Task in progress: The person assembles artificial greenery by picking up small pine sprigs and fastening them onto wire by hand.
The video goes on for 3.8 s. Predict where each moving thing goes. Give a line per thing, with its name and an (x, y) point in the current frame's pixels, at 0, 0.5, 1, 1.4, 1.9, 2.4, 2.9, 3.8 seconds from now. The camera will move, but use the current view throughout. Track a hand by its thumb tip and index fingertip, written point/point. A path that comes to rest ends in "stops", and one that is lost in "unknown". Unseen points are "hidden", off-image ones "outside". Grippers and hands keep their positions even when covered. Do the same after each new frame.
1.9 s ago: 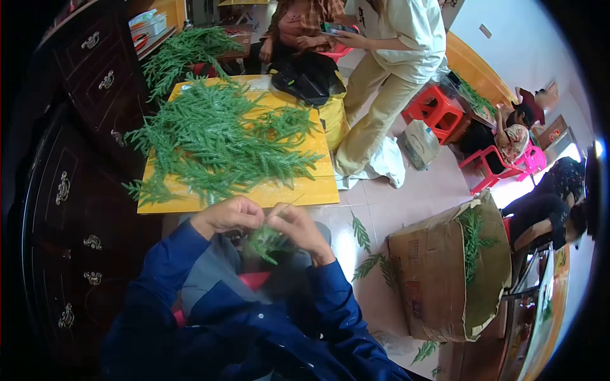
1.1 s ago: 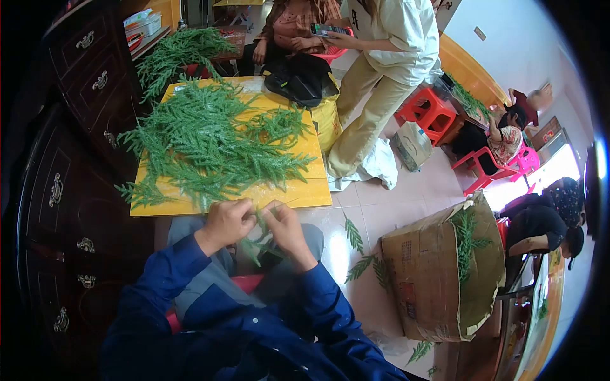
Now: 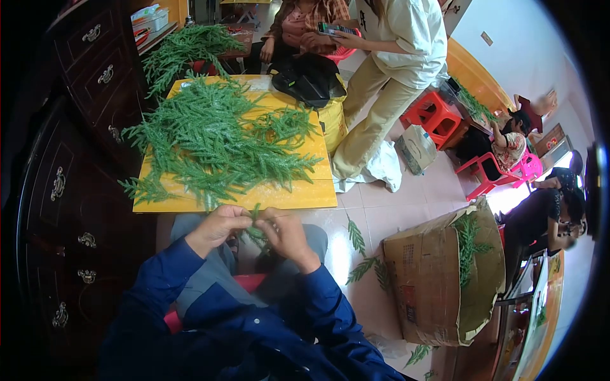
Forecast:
green pine sprig wired into a loop: (257, 231) (264, 242) (263, 237) (260, 249) (264, 247) (259, 238) (255, 240) (248, 244)
left hand: (249, 220)/(250, 222) (253, 213)/(258, 212) (256, 213)/(263, 219) (250, 234)/(251, 238) (252, 240)/(249, 237) (257, 216)/(253, 214) (245, 232)/(243, 235) (241, 233)/(249, 237)
right hand: (260, 222)/(262, 221) (270, 211)/(269, 217) (276, 215)/(275, 219) (269, 229)/(266, 232) (261, 229)/(263, 229) (268, 211)/(268, 215) (258, 229)/(261, 227) (251, 238)/(254, 234)

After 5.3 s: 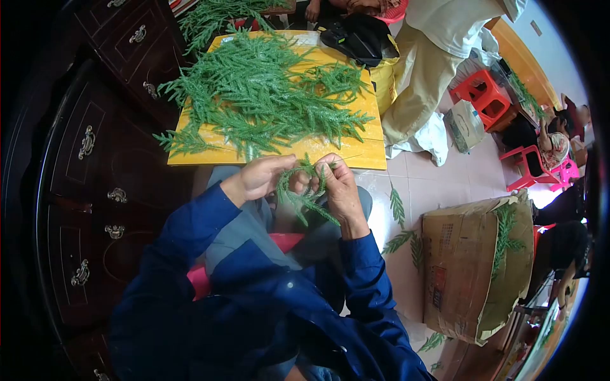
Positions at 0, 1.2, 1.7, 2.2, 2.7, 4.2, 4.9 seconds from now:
green pine sprig wired into a loop: (303, 192) (313, 195) (312, 198) (311, 196) (315, 190) (314, 181) (321, 175)
left hand: (294, 160)/(305, 173) (304, 167)/(303, 161) (302, 172)/(299, 168) (307, 171)/(305, 166) (296, 174)/(295, 166) (305, 164)/(311, 172) (314, 167)/(325, 164)

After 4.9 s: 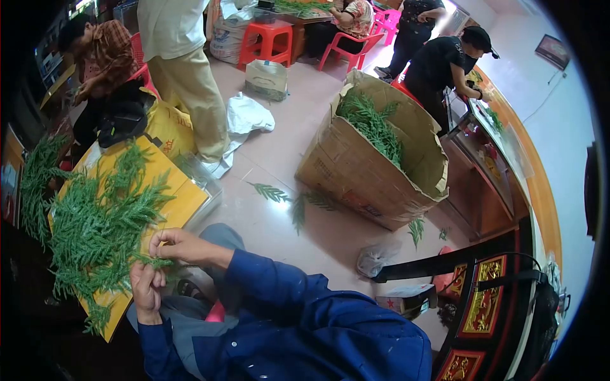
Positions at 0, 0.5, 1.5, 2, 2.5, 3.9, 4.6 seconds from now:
green pine sprig wired into a loop: (157, 264) (155, 266) (159, 267) (156, 274) stops
left hand: (149, 263)/(154, 253) (148, 264)/(149, 263) (154, 268)/(161, 267) (146, 260)/(147, 273) (144, 259)/(150, 266) (150, 263)/(151, 271) (149, 256)/(153, 265)

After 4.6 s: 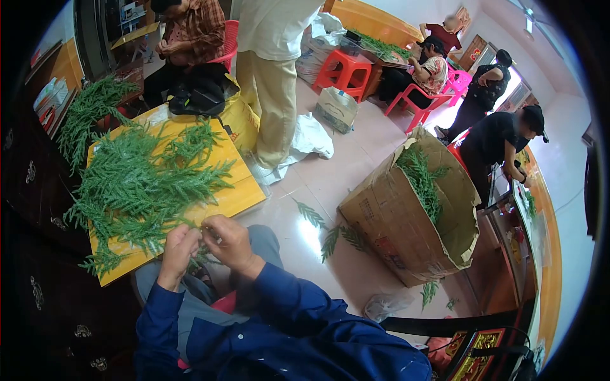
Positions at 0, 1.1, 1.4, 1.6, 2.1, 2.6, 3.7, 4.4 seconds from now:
green pine sprig wired into a loop: (197, 252) (197, 256) (199, 254) (203, 245) (208, 255) (203, 253) (203, 250) (208, 246)

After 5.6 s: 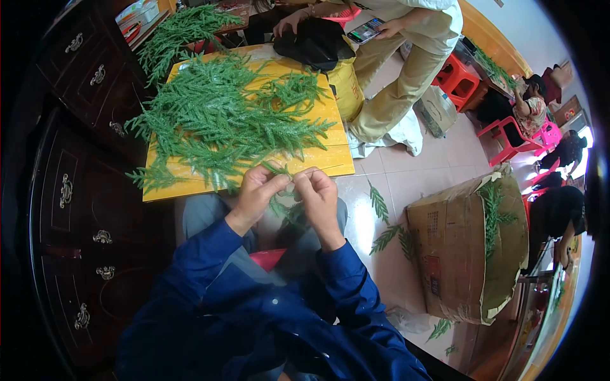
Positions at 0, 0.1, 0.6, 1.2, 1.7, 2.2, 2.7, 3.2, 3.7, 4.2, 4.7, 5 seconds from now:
green pine sprig wired into a loop: (287, 198) (288, 199) (278, 200) (282, 153) (308, 91) stops
green artificial pine sprig: hidden hidden hidden hidden hidden hidden hidden hidden hidden (269, 92) (259, 67) (253, 51)
left hand: (284, 175)/(288, 176) (284, 176)/(288, 176) (285, 177)/(286, 182) (289, 135)/(287, 143) (309, 75)/(307, 78) (294, 84)/(288, 75) (286, 81)/(281, 77) (279, 69)/(271, 76) (257, 96)/(258, 94) (270, 88)/(256, 92) (252, 63)/(252, 71) (245, 60)/(248, 56)
right hand: (299, 176)/(297, 184) (298, 175)/(296, 184) (293, 180)/(290, 187) (330, 163)/(317, 155) (318, 166)/(305, 165) (309, 169)/(298, 170) (306, 170)/(295, 172) (306, 171)/(295, 173) (301, 172)/(291, 175) (299, 173)/(289, 177) (296, 176)/(288, 176) (293, 177)/(288, 177)

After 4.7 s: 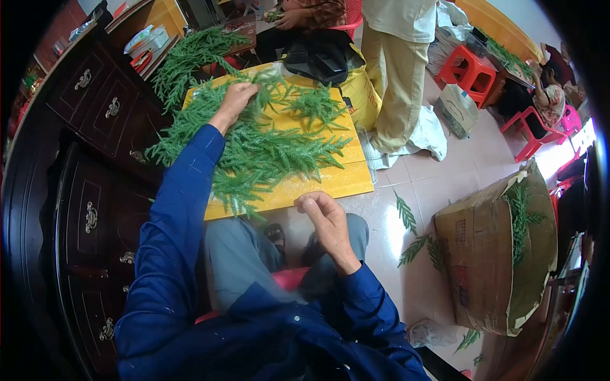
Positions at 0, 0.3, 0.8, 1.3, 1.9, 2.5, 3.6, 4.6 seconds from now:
green artificial pine sprig: (266, 90) (257, 74) (274, 77) hidden hidden hidden hidden hidden
green artificial pine sprig: hidden hidden (279, 116) (286, 113) (272, 86) hidden hidden hidden
green artificial pine sprig: (165, 202) (165, 202) (165, 202) (165, 202) (165, 202) (165, 202) (158, 212) (162, 198)
left hand: (258, 86)/(259, 94) (250, 84)/(254, 80) (257, 88)/(260, 81) (278, 120)/(274, 105) (265, 87)/(262, 84) (294, 104)/(288, 82) (208, 198)/(208, 195) (281, 207)/(282, 198)
right hand: (307, 202)/(300, 202) (305, 203)/(300, 203) (303, 203)/(298, 203) (306, 202)/(300, 203) (303, 204)/(298, 205) (301, 206)/(297, 204) (294, 210)/(294, 208) (294, 209)/(291, 195)

